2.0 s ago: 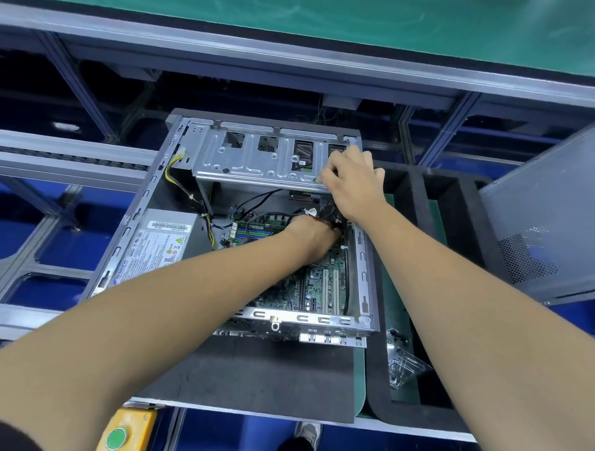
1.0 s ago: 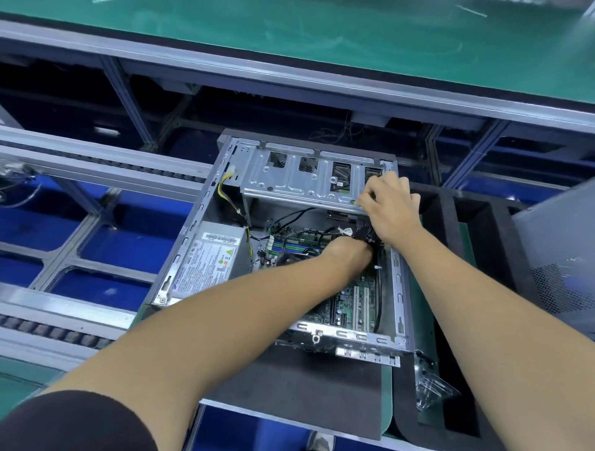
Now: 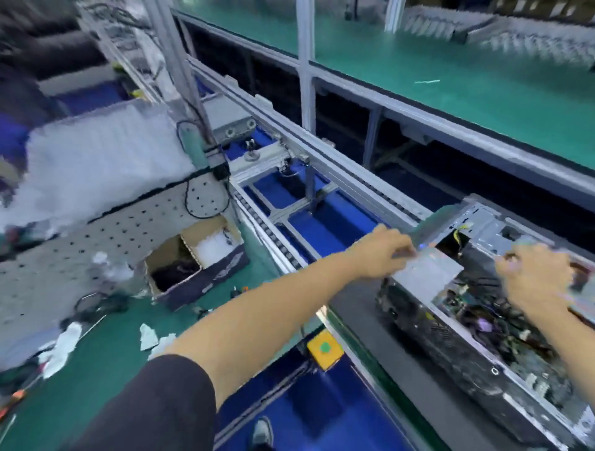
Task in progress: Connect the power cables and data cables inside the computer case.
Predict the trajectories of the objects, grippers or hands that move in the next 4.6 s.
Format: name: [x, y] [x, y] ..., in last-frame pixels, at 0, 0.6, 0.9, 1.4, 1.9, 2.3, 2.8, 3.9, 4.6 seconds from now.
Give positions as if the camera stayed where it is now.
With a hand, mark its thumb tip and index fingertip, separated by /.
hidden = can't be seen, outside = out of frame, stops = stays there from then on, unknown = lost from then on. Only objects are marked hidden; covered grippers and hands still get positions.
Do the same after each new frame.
white cable tie: hidden hidden hidden hidden [304, 213] [478, 273] [509, 320] [520, 308] [498, 316]
yellow and black power cable: [460, 242] [460, 242] [460, 242] [460, 242] [460, 242] [460, 242] [460, 242] [487, 267] [497, 288]
left hand: [405, 260]/[409, 256] [200, 245]/[205, 248] [207, 254]/[217, 252] [211, 253]/[208, 253] [306, 201]/[303, 202] [472, 261]/[467, 257] [486, 310]/[478, 296] [487, 261]/[490, 268] [499, 293]/[485, 293]
right hand: [504, 260]/[511, 268] [267, 277]/[268, 266] [218, 282]/[223, 262] [201, 287]/[209, 262] [298, 222]/[298, 223] [488, 284]/[490, 287] [525, 332]/[529, 337] [526, 318]/[524, 317] [513, 339]/[509, 331]

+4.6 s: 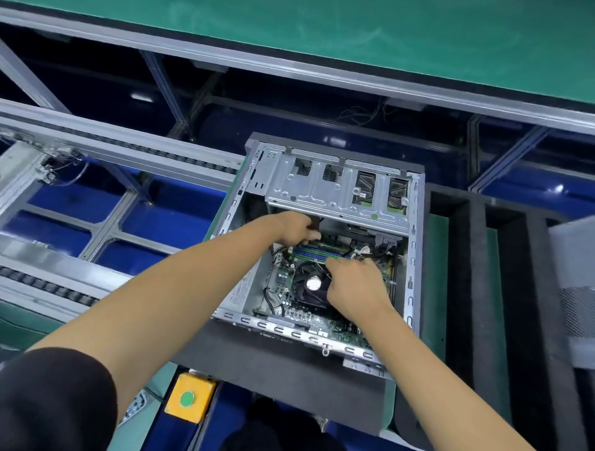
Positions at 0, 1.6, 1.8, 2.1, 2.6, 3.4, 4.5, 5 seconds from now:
left hand: [316, 236]/[306, 241] [324, 226]/[320, 227] [318, 219]/[314, 211] [310, 222]/[305, 223] [318, 231]/[317, 227] [319, 236]/[316, 228] [315, 227]/[318, 219] [320, 229]/[318, 217]

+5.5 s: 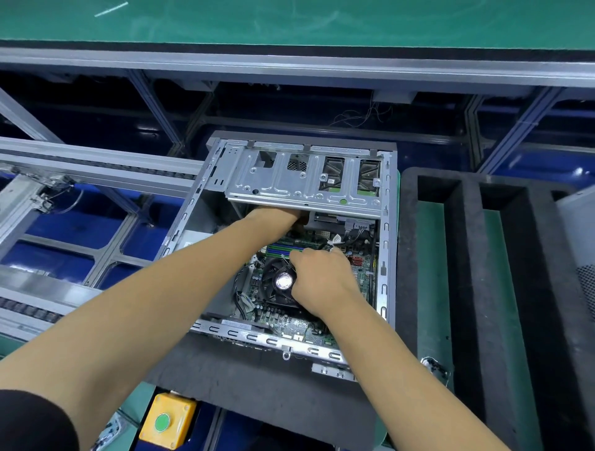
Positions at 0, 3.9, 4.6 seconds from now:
white cable tie: [285, 259] [286, 258] [297, 246]
right hand: [302, 276]/[299, 270] [300, 275]/[296, 268] [320, 241]/[312, 231]

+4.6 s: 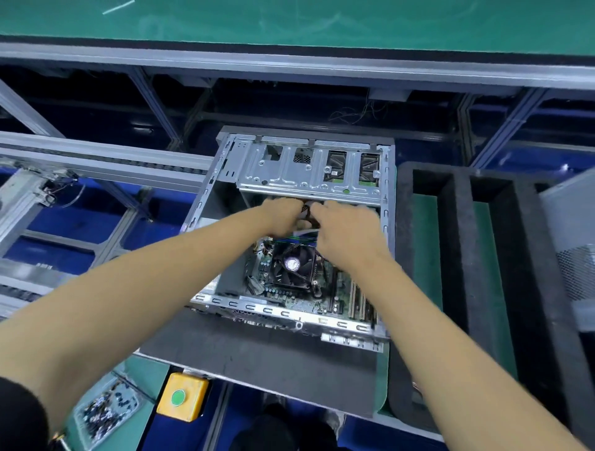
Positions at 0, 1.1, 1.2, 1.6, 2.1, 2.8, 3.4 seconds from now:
white cable tie: [306, 232] hidden hidden [357, 189] [355, 203] [351, 225] [358, 214]
yellow and black power cable: [305, 213] [302, 226] [302, 225] [289, 208] [283, 213] [304, 217] [299, 213]
black cable bundle: [355, 227] [355, 227] [355, 227] [355, 227] [329, 222] [344, 248] [348, 237]
left hand: [307, 224]/[296, 219] [302, 218]/[290, 218] [308, 222]/[291, 216] [268, 217]/[272, 211] [274, 216]/[291, 214] [271, 229]/[281, 229] [275, 221]/[288, 222]
right hand: [326, 227]/[319, 217] [352, 188]/[349, 189] [352, 188]/[349, 189] [346, 185]/[354, 196] [319, 220]/[294, 185] [339, 220]/[337, 224] [346, 214]/[339, 213]

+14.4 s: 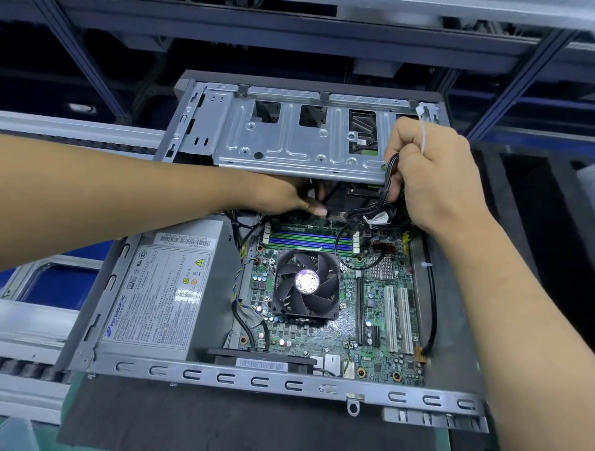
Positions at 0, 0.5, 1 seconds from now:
yellow and black power cable: [325, 200] [322, 212] hidden
left hand: [328, 211]/[314, 186] [320, 224]/[326, 201] unknown

